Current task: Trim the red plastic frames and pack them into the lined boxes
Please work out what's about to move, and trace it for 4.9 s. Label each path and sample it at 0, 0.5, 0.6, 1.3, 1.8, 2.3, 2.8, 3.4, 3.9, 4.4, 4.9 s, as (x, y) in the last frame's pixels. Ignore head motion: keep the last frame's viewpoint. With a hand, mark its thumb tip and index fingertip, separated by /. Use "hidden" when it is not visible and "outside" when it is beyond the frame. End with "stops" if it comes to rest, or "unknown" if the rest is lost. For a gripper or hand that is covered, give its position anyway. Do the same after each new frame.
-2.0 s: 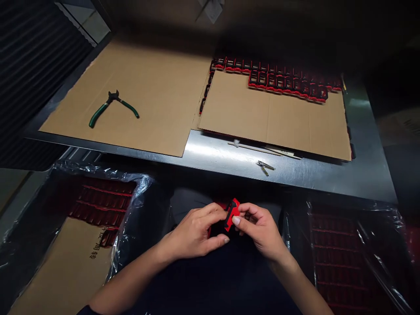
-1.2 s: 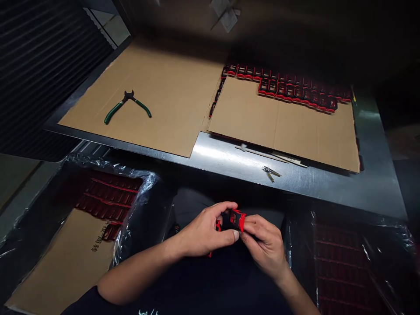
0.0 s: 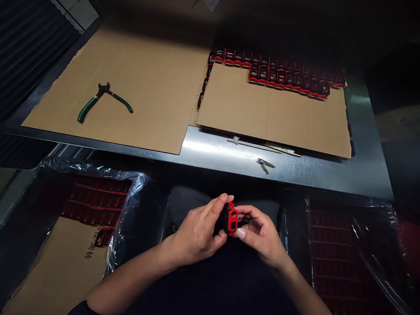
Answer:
red and black plastic frame: (231, 220) (231, 225) (233, 224) (235, 226) (237, 222) (230, 220) (217, 217) (234, 240) (232, 240) (231, 237) (220, 230)
red and black plastic frame: (213, 229) (212, 231) (211, 231) (205, 229) (206, 224) (215, 225) (203, 230) hidden hidden hidden (204, 235)
metal nail clippers: (264, 164) (264, 164) (264, 164) (264, 164) (264, 164) (264, 164) (268, 167) (251, 242) (247, 246) (244, 246) (253, 212)
left hand: (222, 226)/(227, 194) (224, 237)/(219, 194) (227, 240)/(219, 190) (222, 240)/(222, 194) (223, 229)/(227, 215) (236, 240)/(229, 200) (217, 242)/(221, 193) (227, 251)/(240, 214) (227, 251)/(239, 214) (227, 248)/(238, 214) (222, 250)/(224, 209)
right hand: (234, 231)/(232, 213) (235, 233)/(233, 222) (240, 233)/(230, 221) (233, 244)/(235, 235) (226, 237)/(235, 231) (231, 220)/(227, 227) (265, 168)/(274, 160) (248, 252)/(242, 252) (244, 254)/(238, 256) (243, 257)/(235, 254) (255, 214)/(254, 209)

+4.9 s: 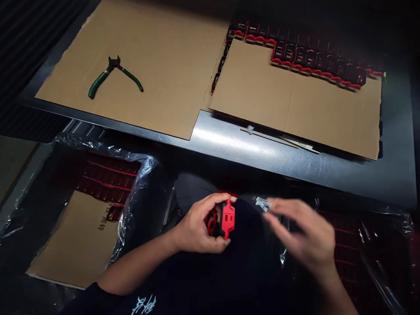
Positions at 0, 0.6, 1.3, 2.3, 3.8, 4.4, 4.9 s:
red and black plastic frame: (228, 219) (227, 223) (228, 224) (228, 218) (243, 211) (299, 229) (320, 312)
red and black plastic frame: (211, 221) (212, 222) (213, 223) (214, 223) (228, 213) (258, 219) (248, 217)
metal nail clippers: (264, 205) (275, 148) stops
left hand: (228, 238)/(234, 199) (229, 236)/(227, 201) (230, 239)/(231, 202) (232, 239)/(231, 199) (239, 224)/(249, 192) (267, 231)/(277, 214) unknown
right hand: (266, 207)/(266, 202) (236, 227)/(226, 218) (242, 217)/(227, 215) (234, 224)/(232, 215) (252, 210)/(243, 205) (318, 236)/(293, 222) (347, 309)/outside

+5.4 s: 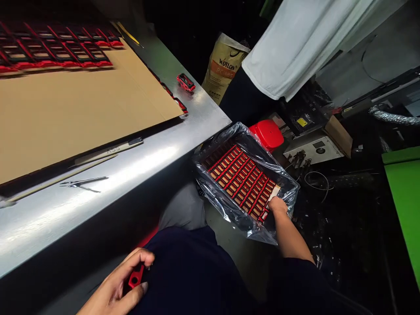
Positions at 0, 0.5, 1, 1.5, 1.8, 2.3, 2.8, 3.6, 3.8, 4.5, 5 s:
red and black plastic frame: (136, 278) (122, 254) outside outside outside outside outside outside outside outside outside
left hand: (145, 279)/(150, 266) (127, 267)/(135, 234) outside outside/(59, 307) outside outside outside/(84, 314) outside/(66, 304) outside outside outside
right hand: (267, 201)/(272, 200) (239, 192)/(241, 191) (74, 313)/(62, 310) (89, 303)/(85, 313) (100, 282)/(91, 291) outside outside (98, 314)/outside (102, 308)/outside (95, 303)/outside outside

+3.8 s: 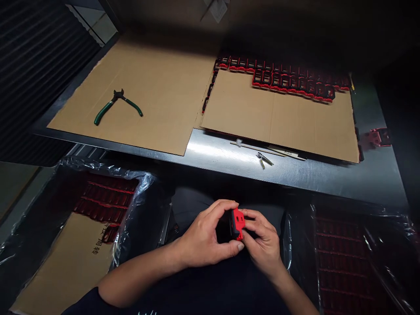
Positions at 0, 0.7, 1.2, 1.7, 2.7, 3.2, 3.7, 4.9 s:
red and black plastic frame: (237, 225) (239, 227) (239, 228) (244, 241) (241, 228) (236, 225) (234, 226) (226, 225)
left hand: (239, 243)/(240, 208) (232, 236)/(236, 200) (232, 232)/(234, 203) (237, 243)/(241, 226) (234, 255)/(236, 199) (239, 253)/(236, 208) (231, 245)/(238, 208) (215, 211)/(238, 228)
right hand: (238, 227)/(234, 224) (252, 226)/(247, 223) (243, 230)/(241, 227) (250, 246)/(245, 245) (243, 236)/(244, 235) (241, 234)/(230, 231) (246, 225)/(243, 219) (241, 226)/(240, 217)

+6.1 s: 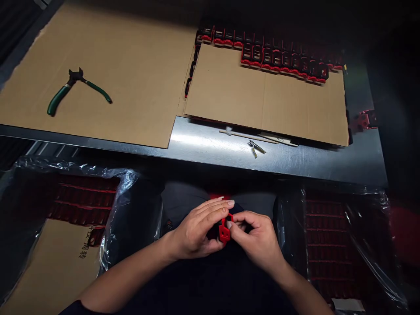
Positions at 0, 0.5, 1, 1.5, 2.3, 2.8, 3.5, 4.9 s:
red and black plastic frame: (225, 229) (223, 230) (223, 234) (224, 235) (221, 236) (223, 239) (223, 240) (220, 231)
left hand: (225, 239)/(231, 212) (222, 238)/(229, 211) (222, 241)/(229, 214) (222, 240)/(232, 215) (223, 245)/(228, 213) (223, 244)/(230, 217) (223, 242)/(230, 220) (223, 253)/(226, 213)
right hand: (228, 222)/(225, 227) (229, 227)/(223, 237) (229, 230)/(219, 235) (228, 229)/(221, 237) (240, 226)/(231, 228) (230, 234)/(225, 246) (230, 237)/(223, 244) (243, 211)/(238, 226)

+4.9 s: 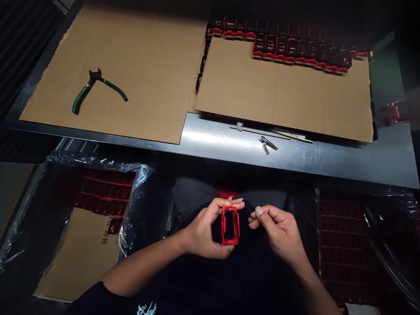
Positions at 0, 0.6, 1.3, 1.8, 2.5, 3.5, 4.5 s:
red and black plastic frame: (230, 226) (234, 226) (227, 218) (236, 235) (236, 234) (218, 223) (198, 214)
metal nail clippers: (267, 144) (267, 144) (268, 147) (253, 242) (252, 242) (270, 165) (268, 154)
left hand: (233, 247)/(237, 208) (236, 244)/(240, 208) (225, 236)/(229, 199) (237, 248)/(243, 208) (238, 248)/(243, 209) (224, 251)/(215, 205) (199, 251)/(197, 192)
right hand: (254, 207)/(249, 222) (241, 227)/(230, 234) (265, 152)/(274, 144) (255, 251)/(247, 251) (249, 251)/(242, 249) (266, 168)/(272, 161) (218, 219)/(219, 224)

